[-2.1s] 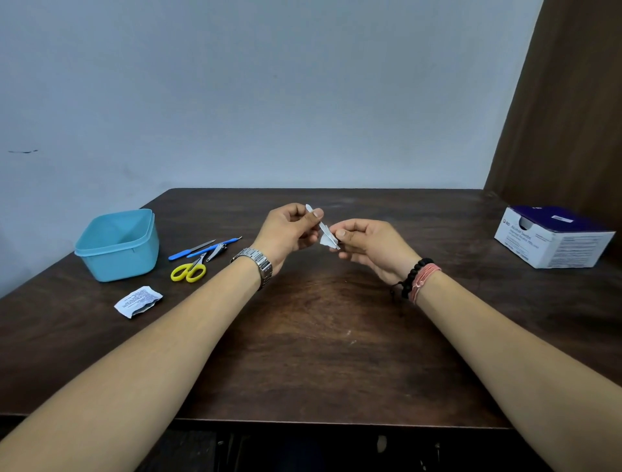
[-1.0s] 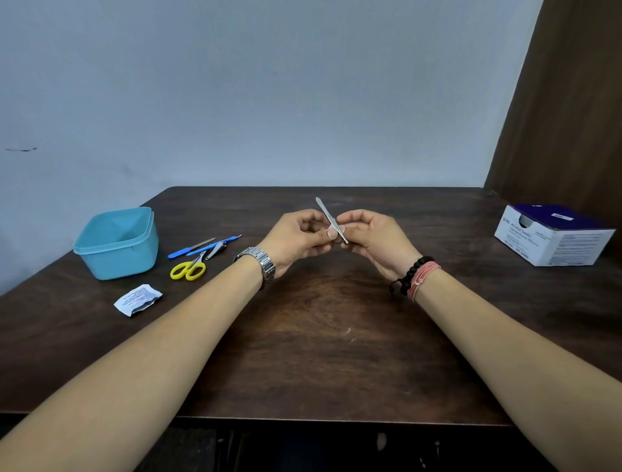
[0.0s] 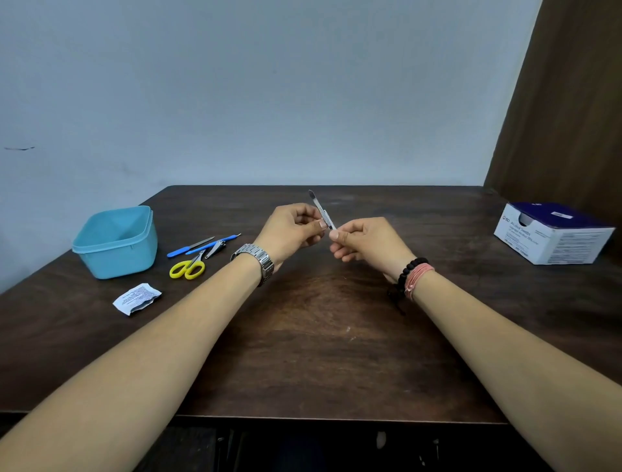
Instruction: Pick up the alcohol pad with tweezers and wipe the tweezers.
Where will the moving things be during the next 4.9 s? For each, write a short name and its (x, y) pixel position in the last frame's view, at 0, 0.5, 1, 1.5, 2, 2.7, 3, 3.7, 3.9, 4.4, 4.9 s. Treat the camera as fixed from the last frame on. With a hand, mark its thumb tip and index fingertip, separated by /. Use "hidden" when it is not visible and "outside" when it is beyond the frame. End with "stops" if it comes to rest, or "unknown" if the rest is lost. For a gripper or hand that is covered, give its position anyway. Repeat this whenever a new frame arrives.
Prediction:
metal tweezers: (322, 211) (322, 211) (323, 211) (324, 211) (324, 211) (322, 213) (326, 217) (328, 228) (327, 226) (313, 211) (324, 225)
white alcohol pad: (324, 218) (319, 209) (322, 211) (324, 212) (325, 213) (329, 222) (330, 220) (329, 234) (330, 234) (337, 235) (332, 229)
left hand: (324, 224)/(323, 221) (316, 212)/(314, 210) (318, 214)/(319, 210) (320, 215)/(320, 211) (321, 216)/(321, 213) (327, 226)/(330, 228) (331, 223)/(332, 225) (326, 216)/(331, 213) (324, 213)/(327, 210) (308, 197)/(308, 200) (319, 210)/(323, 210)
right hand: (330, 233)/(332, 240) (330, 234)/(334, 240) (333, 233)/(337, 239) (333, 233)/(337, 239) (332, 234)/(338, 241) (334, 228)/(336, 230) (333, 225)/(337, 220) (332, 235)/(332, 235) (333, 235)/(331, 234) (339, 236)/(337, 237) (332, 228)/(332, 229)

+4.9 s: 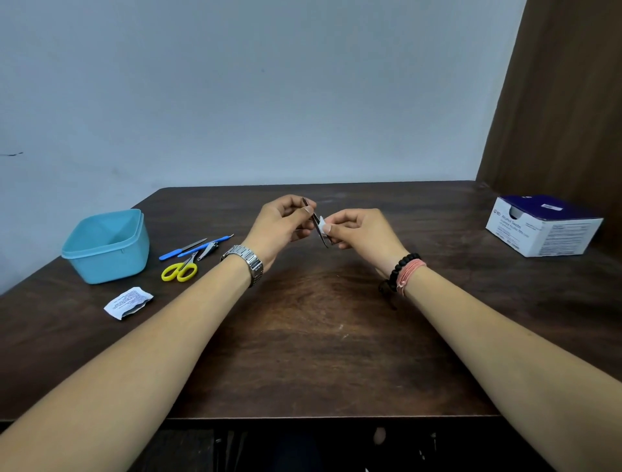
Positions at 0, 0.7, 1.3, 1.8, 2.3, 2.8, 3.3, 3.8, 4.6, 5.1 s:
metal tweezers: (316, 223) (320, 225) (325, 219) (320, 220) (321, 220) (322, 226) (323, 229) (313, 223) (325, 237) (322, 228)
white alcohol pad: (324, 227) (325, 226) (332, 227) (322, 225) (326, 228) (321, 228) (321, 231) (321, 239) (323, 224) (322, 229)
left hand: (310, 209)/(315, 208) (314, 214)/(318, 210) (328, 231)/(330, 217) (321, 225)/(323, 214) (322, 228)/(326, 219) (320, 215)/(325, 218) (320, 214)/(323, 211) (307, 205)/(311, 203) (316, 216)/(323, 209) (311, 212)/(316, 205)
right hand: (324, 226)/(324, 226) (325, 230)/(324, 225) (330, 226)/(331, 224) (321, 235)/(325, 229) (328, 234)/(329, 226) (329, 222)/(323, 228) (328, 228)/(319, 230) (330, 239)/(320, 244) (326, 225)/(324, 226) (322, 232)/(327, 232)

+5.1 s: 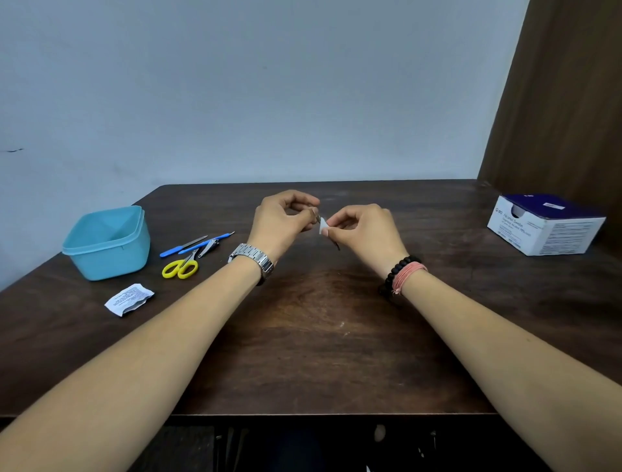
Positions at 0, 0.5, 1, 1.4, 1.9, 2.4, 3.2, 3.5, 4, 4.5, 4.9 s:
metal tweezers: (324, 226) (323, 219) (323, 219) (322, 221) (323, 214) (299, 205) (326, 222) (338, 209) (336, 210) (335, 205) (336, 204)
white alcohol pad: (324, 227) (329, 224) (329, 225) (330, 232) (329, 221) (328, 219) (336, 205) (344, 203) (337, 201) (334, 205) (332, 208)
left hand: (313, 210)/(317, 203) (315, 214)/(317, 209) (315, 212)/(315, 208) (310, 211)/(311, 208) (326, 216)/(328, 210) (297, 196)/(305, 194) (327, 211)/(326, 206) (327, 220)/(332, 223) (325, 222)/(330, 226) (326, 219)/(335, 234) (328, 218)/(333, 235)
right hand: (323, 230)/(329, 230) (330, 228)/(335, 230) (328, 225)/(333, 231) (330, 236)/(336, 239) (327, 224)/(329, 227) (326, 221)/(327, 223) (333, 209)/(331, 210) (337, 209)/(340, 209) (341, 205)/(338, 204) (330, 210)/(331, 210) (330, 214)/(326, 217)

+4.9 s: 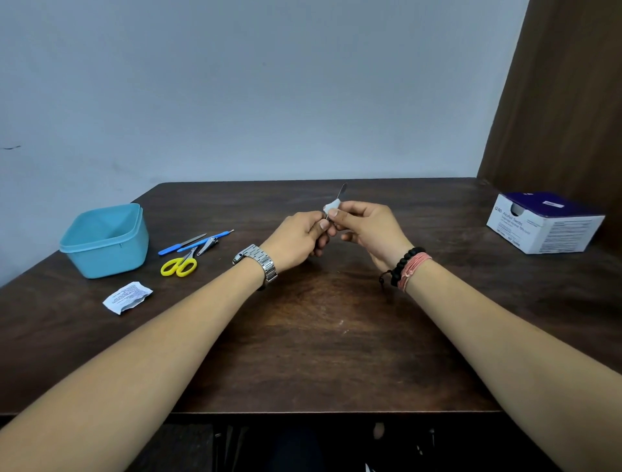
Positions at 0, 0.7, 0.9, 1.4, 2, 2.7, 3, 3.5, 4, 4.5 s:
metal tweezers: (335, 202) (333, 214) (335, 206) (339, 210) (335, 210) (342, 208) (339, 199) (337, 196) (320, 217) (318, 216)
white alcohol pad: (331, 206) (339, 202) (332, 209) (353, 191) (346, 192) (354, 185) (334, 201) (333, 206) (324, 218) (320, 225)
left hand: (327, 216)/(332, 233) (326, 220)/(332, 238) (325, 218)/(330, 237) (327, 219)/(334, 238) (327, 215)/(336, 235) (338, 217)/(342, 234) (328, 214)/(337, 235) (328, 213)/(335, 237) (321, 197)/(329, 200) (318, 195)/(319, 200)
right hand: (329, 212)/(325, 215) (334, 206)/(332, 209) (329, 212)/(327, 216) (348, 193)/(344, 194) (341, 196)/(339, 197) (348, 189)/(353, 193) (330, 204)/(333, 209) (329, 210)/(328, 215) (323, 219)/(317, 226) (321, 228)/(318, 235)

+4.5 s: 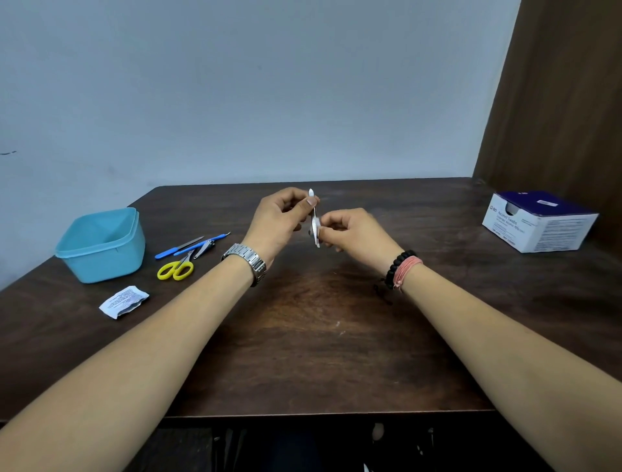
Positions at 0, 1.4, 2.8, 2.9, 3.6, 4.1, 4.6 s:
metal tweezers: (314, 218) (314, 219) (322, 216) (320, 214) (303, 201) (281, 194) (128, 186)
left hand: (313, 197)/(315, 202) (313, 201)/(313, 203) (320, 218)/(322, 211) (321, 210)/(322, 211) (299, 188)/(302, 192) (277, 179)/(278, 186) (130, 174)/(131, 182)
right hand: (318, 230)/(315, 237) (315, 222)/(320, 221) (321, 226)/(324, 217) (320, 229)/(322, 221) (320, 222)/(320, 220) (320, 226)/(312, 222) (308, 229)/(314, 230)

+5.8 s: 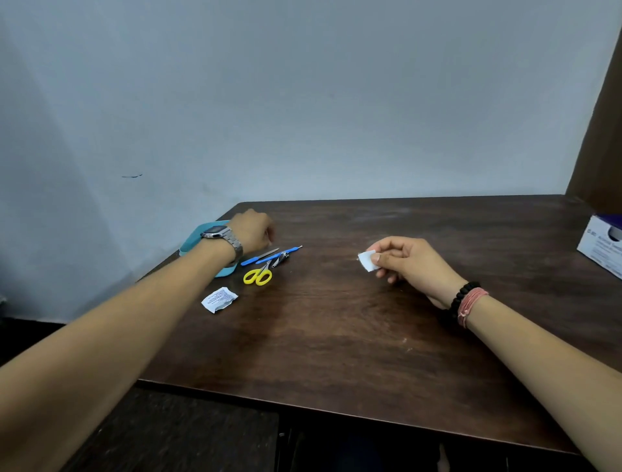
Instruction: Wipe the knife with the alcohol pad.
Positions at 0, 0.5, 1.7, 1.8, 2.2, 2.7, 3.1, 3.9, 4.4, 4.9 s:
white alcohol pad: (368, 260) (366, 261) (390, 243) (387, 243) (386, 245) (386, 250) (391, 242) (390, 244) (385, 236) (387, 239)
small knife with blue handle: (259, 257) (264, 254) (383, 230) (380, 231) (383, 232) (384, 234) (383, 232) (378, 233) (375, 233) (384, 237)
left hand: (266, 235)/(271, 236) (255, 237)/(257, 236) (380, 228)/(381, 231) (376, 229)/(378, 232) (381, 230)/(383, 232) (383, 224)/(383, 226) (378, 222)/(378, 225) (372, 225)/(374, 231) (367, 224)/(371, 228) (379, 228)/(380, 233)
right hand: (372, 257)/(367, 255) (370, 257)/(366, 256) (393, 238)/(389, 238) (396, 238)/(384, 238) (385, 244)/(382, 243) (383, 247)/(381, 243) (387, 240)/(383, 240) (387, 237)/(384, 240) (397, 240)/(380, 241) (385, 243)/(398, 254)

